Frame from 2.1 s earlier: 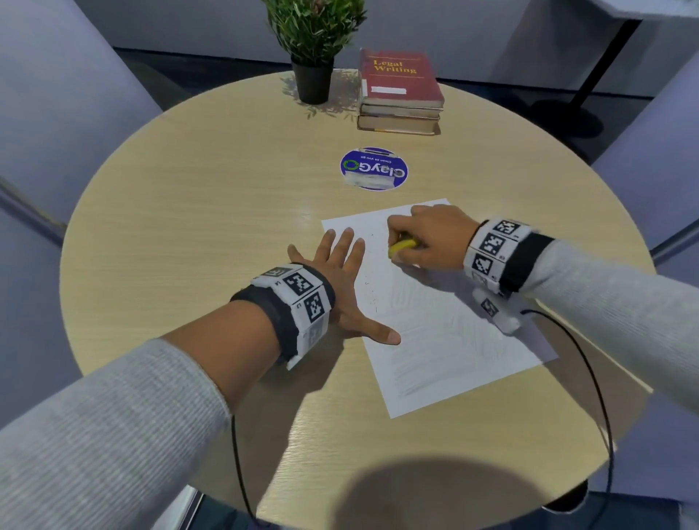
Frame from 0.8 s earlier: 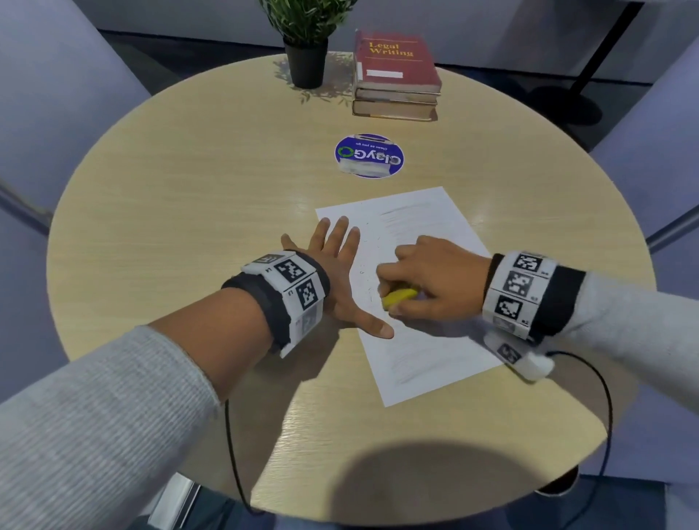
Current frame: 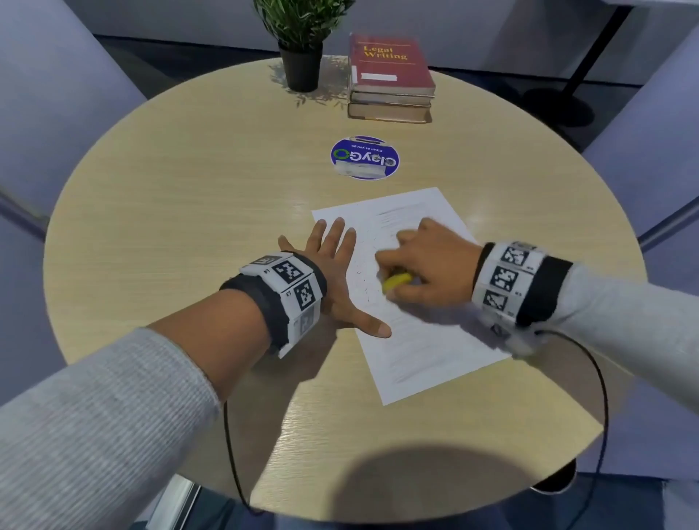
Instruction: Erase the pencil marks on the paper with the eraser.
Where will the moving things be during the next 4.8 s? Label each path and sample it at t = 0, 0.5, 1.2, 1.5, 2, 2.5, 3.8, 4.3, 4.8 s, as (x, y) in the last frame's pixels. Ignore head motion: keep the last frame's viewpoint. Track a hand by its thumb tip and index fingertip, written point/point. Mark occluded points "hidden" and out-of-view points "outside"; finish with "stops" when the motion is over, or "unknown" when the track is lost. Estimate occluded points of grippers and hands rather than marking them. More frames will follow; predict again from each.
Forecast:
yellow eraser: (396, 282) (409, 252) (410, 289) (418, 277) (420, 273) (427, 269) (437, 259) (393, 262) (418, 220)
left hand: (387, 330)/(349, 230) (388, 331)/(350, 230) (387, 330)/(349, 229) (387, 330)/(350, 229) (389, 329)/(350, 230) (389, 329)/(350, 229) (387, 316)/(334, 218) (386, 322)/(336, 229) (393, 313)/(334, 224)
right hand: (386, 289)/(392, 277) (397, 263)/(402, 254) (399, 297)/(402, 287) (407, 285)/(409, 276) (408, 285)/(412, 277) (414, 281)/(416, 273) (427, 265)/(422, 248) (385, 267)/(386, 253) (407, 222)/(411, 216)

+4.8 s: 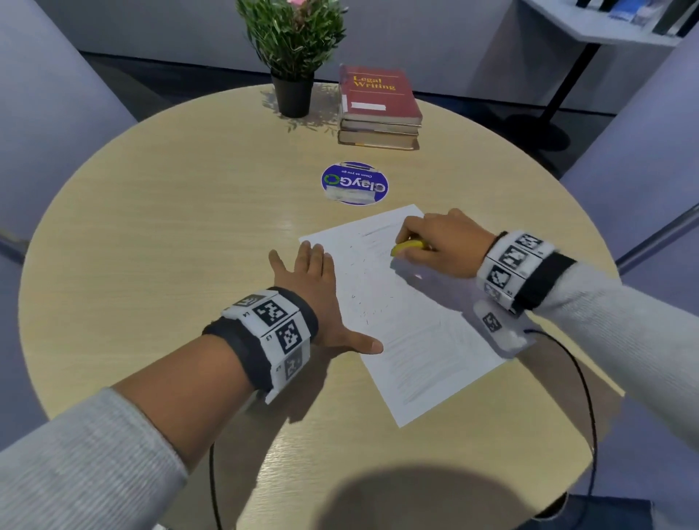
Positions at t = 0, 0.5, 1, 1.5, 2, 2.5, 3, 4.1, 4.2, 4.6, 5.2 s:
yellow eraser: (407, 247) (425, 309) (426, 295) (407, 302) (421, 291) (435, 278) (434, 289) (438, 278) (428, 304) (439, 295) (451, 285)
white paper sheet with pencil marks: (417, 306) (410, 280) (406, 267) stops
left hand: (384, 342)/(325, 250) (407, 348)/(380, 258) (420, 331)/(381, 259) (422, 336)/(389, 260) (423, 336)/(389, 260) (425, 340)/(389, 259) stops
right hand: (397, 249)/(401, 243) (419, 308)/(423, 297) (420, 294)/(429, 288) (403, 302)/(409, 294) (411, 295)/(416, 288) (421, 280)/(426, 276) (420, 291)/(425, 287) (421, 282)/(426, 276) (418, 305)/(420, 297) (428, 296)/(430, 292) (435, 286)/(439, 283)

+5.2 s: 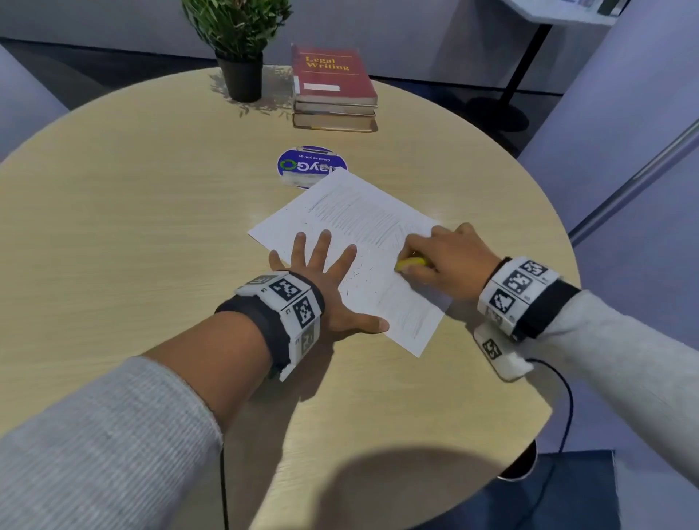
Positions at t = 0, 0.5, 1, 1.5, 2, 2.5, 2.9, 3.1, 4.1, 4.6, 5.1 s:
yellow eraser: (411, 263) (390, 273) (390, 304) (418, 266) (395, 292) (418, 269) (392, 313) (415, 277) (399, 312) (394, 303) (420, 282)
left hand: (385, 322)/(350, 244) (387, 323)/(351, 244) (388, 325)/(351, 243) (387, 324)/(351, 243) (402, 332)/(367, 249) (402, 334)/(368, 250) (402, 335)/(368, 249) (402, 334)/(368, 250) (403, 340)/(369, 250) stops
right hand: (394, 266)/(400, 262) (377, 277)/(378, 270) (380, 305)/(379, 301) (411, 262)/(415, 261) (387, 295)/(388, 290) (408, 268)/(411, 272) (388, 312)/(385, 310) (406, 278)/(408, 280) (391, 311)/(392, 311) (387, 300)/(388, 299) (412, 280)/(417, 282)

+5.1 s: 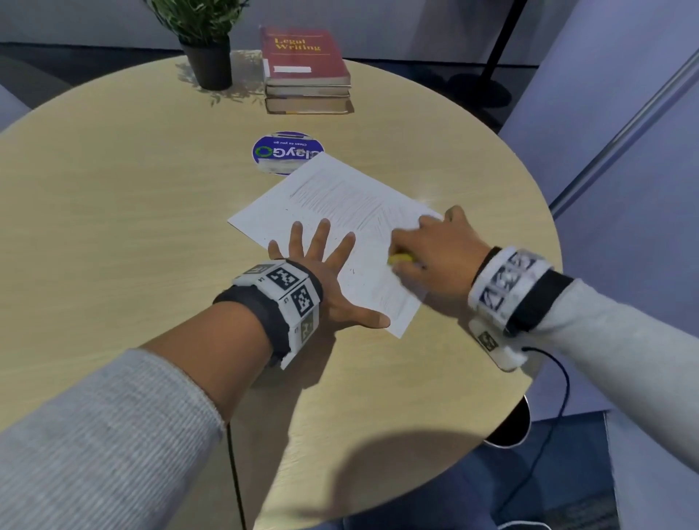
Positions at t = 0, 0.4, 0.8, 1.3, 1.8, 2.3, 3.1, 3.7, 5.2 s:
yellow eraser: (401, 259) (383, 305) (409, 269) (388, 301) (410, 262) (401, 269) (403, 252) (364, 284) (379, 284)
white paper sheet with pencil marks: (351, 235) (351, 235) (351, 235) (351, 235) (351, 235) (351, 235) (343, 225) stops
right hand: (393, 257)/(398, 260) (378, 301)/(376, 299) (401, 271)/(403, 274) (382, 298)/(384, 300) (403, 259)/(405, 263) (391, 270)/(392, 272) (399, 248)/(401, 243) (357, 285)/(359, 279) (371, 282)/(373, 286)

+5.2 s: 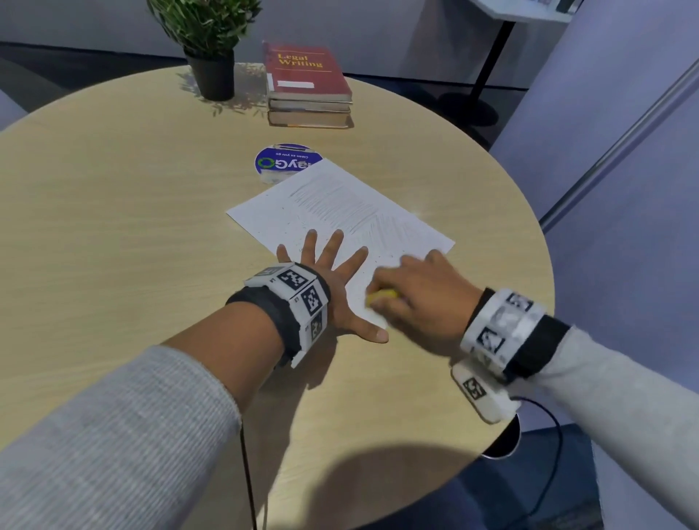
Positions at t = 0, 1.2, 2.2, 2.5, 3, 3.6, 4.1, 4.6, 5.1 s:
yellow eraser: (382, 296) (377, 316) (404, 288) (396, 293) (388, 301) (384, 319) (407, 291) (415, 282) (401, 289)
left hand: (385, 338)/(363, 247) (385, 340)/(363, 247) (388, 339)/(361, 247) (387, 339)/(362, 247) (386, 340)/(362, 247) (387, 341)/(362, 247) (388, 341)/(359, 245) (380, 302)/(391, 246) (369, 315)/(399, 253)
right hand: (375, 294)/(376, 298) (372, 312)/(373, 313) (396, 284)/(399, 291) (388, 288)/(390, 293) (383, 298)/(386, 302) (380, 313)/(381, 312) (394, 291)/(393, 279) (407, 283)/(411, 274) (393, 292)/(395, 287)

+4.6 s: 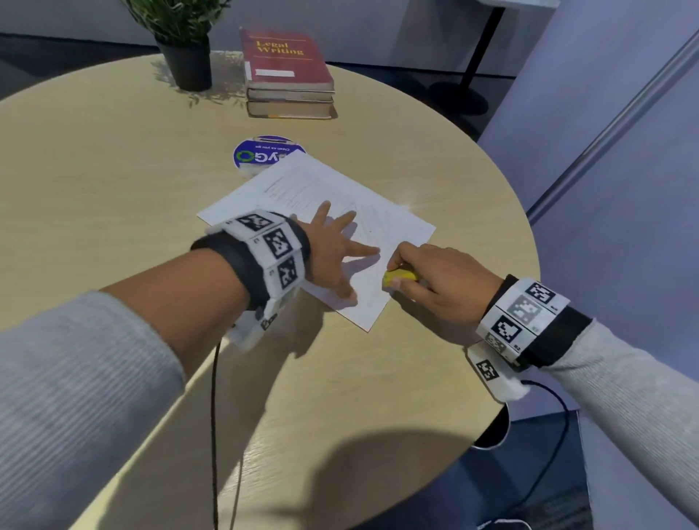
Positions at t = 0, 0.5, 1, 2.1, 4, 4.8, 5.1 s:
yellow eraser: (399, 278) (384, 285) (394, 280) (393, 287) (424, 240) (324, 250) (321, 238)
white paper sheet with pencil marks: (322, 231) (322, 231) (322, 231) (305, 246) (301, 294) (338, 342) (340, 339)
left hand: (362, 299)/(374, 241) (351, 313)/(382, 248) (351, 319)/(377, 250) (345, 344)/(374, 260) (315, 402)/(355, 309) (307, 337)/(245, 308) (268, 315)/(256, 234)
right hand: (390, 279)/(395, 269) (376, 289)/(378, 283) (384, 282)/(389, 278) (381, 296)/(389, 291) (415, 245)/(411, 227) (314, 254)/(319, 242) (310, 249)/(316, 233)

